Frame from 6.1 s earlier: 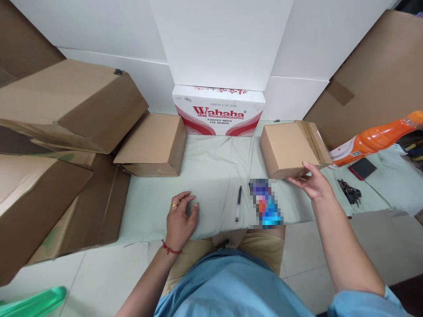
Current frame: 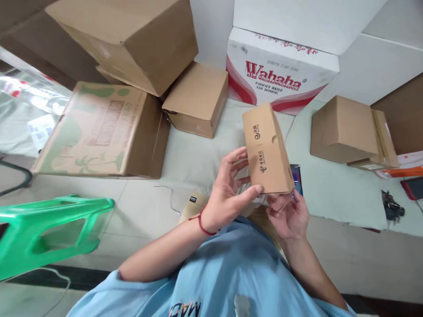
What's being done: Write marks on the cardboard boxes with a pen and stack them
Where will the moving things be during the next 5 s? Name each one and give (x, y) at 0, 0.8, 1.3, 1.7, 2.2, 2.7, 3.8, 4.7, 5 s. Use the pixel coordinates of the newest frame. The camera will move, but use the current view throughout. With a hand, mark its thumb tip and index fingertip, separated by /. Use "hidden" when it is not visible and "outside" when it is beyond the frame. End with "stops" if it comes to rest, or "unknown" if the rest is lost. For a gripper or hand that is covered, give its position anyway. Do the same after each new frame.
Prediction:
small cardboard box with a round hole: (267, 150) (235, 176) (189, 179) (231, 176) (226, 169) (231, 168) (231, 163) stops
black and white pen: hidden hidden (271, 181) (286, 171) (300, 162) (285, 188) (278, 189) (283, 186) (284, 190)
left hand: (265, 185)/(249, 155) (220, 206)/(215, 198) (212, 178)/(223, 177) (206, 185)/(216, 184) (209, 182)/(209, 180) (221, 188)/(230, 188) (235, 173)/(244, 171) stops
right hand: (294, 187)/(282, 197) (290, 211)/(287, 191) (275, 213)/(273, 191) (269, 180)/(262, 179) (295, 157)/(295, 155) (264, 183)/(263, 182) (258, 181)/(256, 185) (265, 178)/(263, 179) (266, 181)/(264, 183)

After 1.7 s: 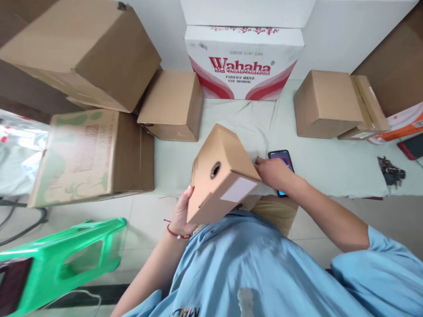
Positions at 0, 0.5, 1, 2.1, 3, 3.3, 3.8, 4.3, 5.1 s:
small cardboard box with a round hole: (220, 174) (212, 169) (215, 167) (217, 162) (217, 162) (217, 162) (218, 162) (218, 164) (232, 160)
black and white pen: (268, 158) (284, 146) (270, 175) (263, 177) (268, 173) (269, 176) (276, 172) (258, 168) (258, 168)
black smartphone: (282, 169) (282, 169) (282, 169) (282, 169) (282, 169) (282, 169) (282, 169) (278, 171) (289, 174)
left hand: (195, 187)/(207, 185) (193, 184)/(198, 182) (209, 188)/(217, 186) (222, 171)/(230, 167) (222, 170)/(231, 167) (221, 170)/(230, 166) (221, 171)/(231, 167) (225, 180)/(220, 172) (235, 190)/(236, 172)
right hand: (260, 170)/(254, 171) (277, 142)/(277, 140) (249, 174)/(248, 174) (244, 174)/(243, 178) (251, 169)/(250, 171) (252, 172)/(251, 175) (261, 166)/(258, 157) (274, 167)/(283, 151) (280, 181)/(300, 171)

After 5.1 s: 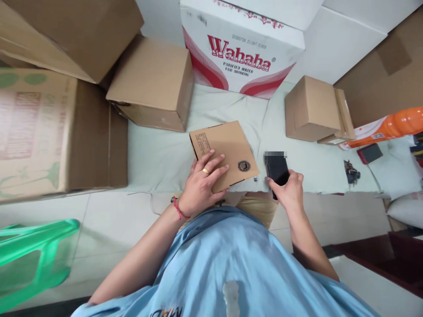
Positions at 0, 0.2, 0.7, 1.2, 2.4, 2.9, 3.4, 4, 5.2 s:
small cardboard box with a round hole: (225, 155) (224, 155) (220, 147) (219, 156) (334, 174) (324, 167) stops
taped cardboard box with a torn corner: (152, 83) (152, 83) (152, 83) (152, 83) (152, 83) (152, 83) (157, 88) (180, 111) (194, 141)
black smartphone: (278, 173) (272, 177) (243, 180) (278, 171) (275, 174) stops
left hand: (227, 187)/(229, 168) (227, 187)/(230, 168) (226, 185)/(229, 166) (196, 189)/(199, 172) (225, 184)/(230, 177) (163, 111)/(114, 90) (168, 118)/(111, 98) unknown
right hand: (268, 178)/(286, 170) (262, 185)/(281, 171) (234, 195)/(256, 176) (268, 178)/(286, 170) (356, 193)/(351, 183) (343, 183)/(349, 179) (296, 170)/(294, 170) (225, 124)/(215, 121) (232, 189)/(229, 165)

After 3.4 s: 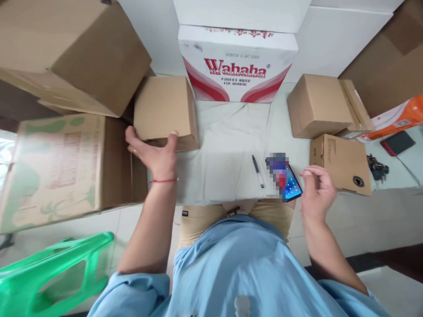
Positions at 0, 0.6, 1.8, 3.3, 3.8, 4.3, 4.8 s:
taped cardboard box with a torn corner: (165, 112) (186, 128) (200, 154) (190, 167) (203, 160) (202, 151) (212, 173)
right hand: (306, 171)/(304, 172) (226, 135)/(218, 133) (239, 197)/(233, 174) (251, 193)/(249, 172) (247, 184)/(245, 163) (251, 175)/(255, 173) (255, 177)/(261, 180)

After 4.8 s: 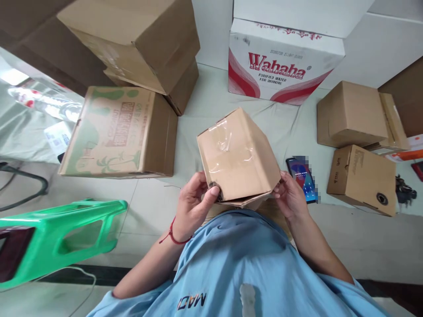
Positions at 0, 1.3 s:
taped cardboard box with a torn corner: (238, 160) (247, 161)
left hand: (219, 186)/(215, 191) (248, 212)/(201, 169)
right hand: (279, 171)/(281, 177) (285, 166)/(285, 158)

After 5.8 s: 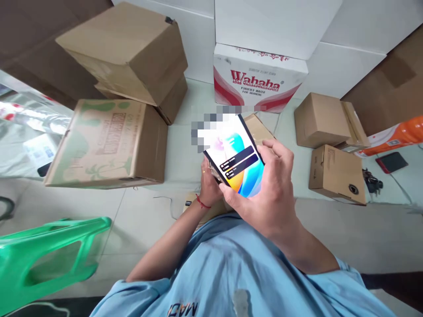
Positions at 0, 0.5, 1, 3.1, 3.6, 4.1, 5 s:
cardboard box with green palm print: (109, 144) (109, 144) (109, 144) (109, 144) (126, 145) (166, 151) (232, 161)
black smartphone: (233, 157) (302, 150) (283, 167) stops
right hand: (224, 182)/(252, 146) (278, 167)/(310, 149) (274, 173)/(291, 163) unknown

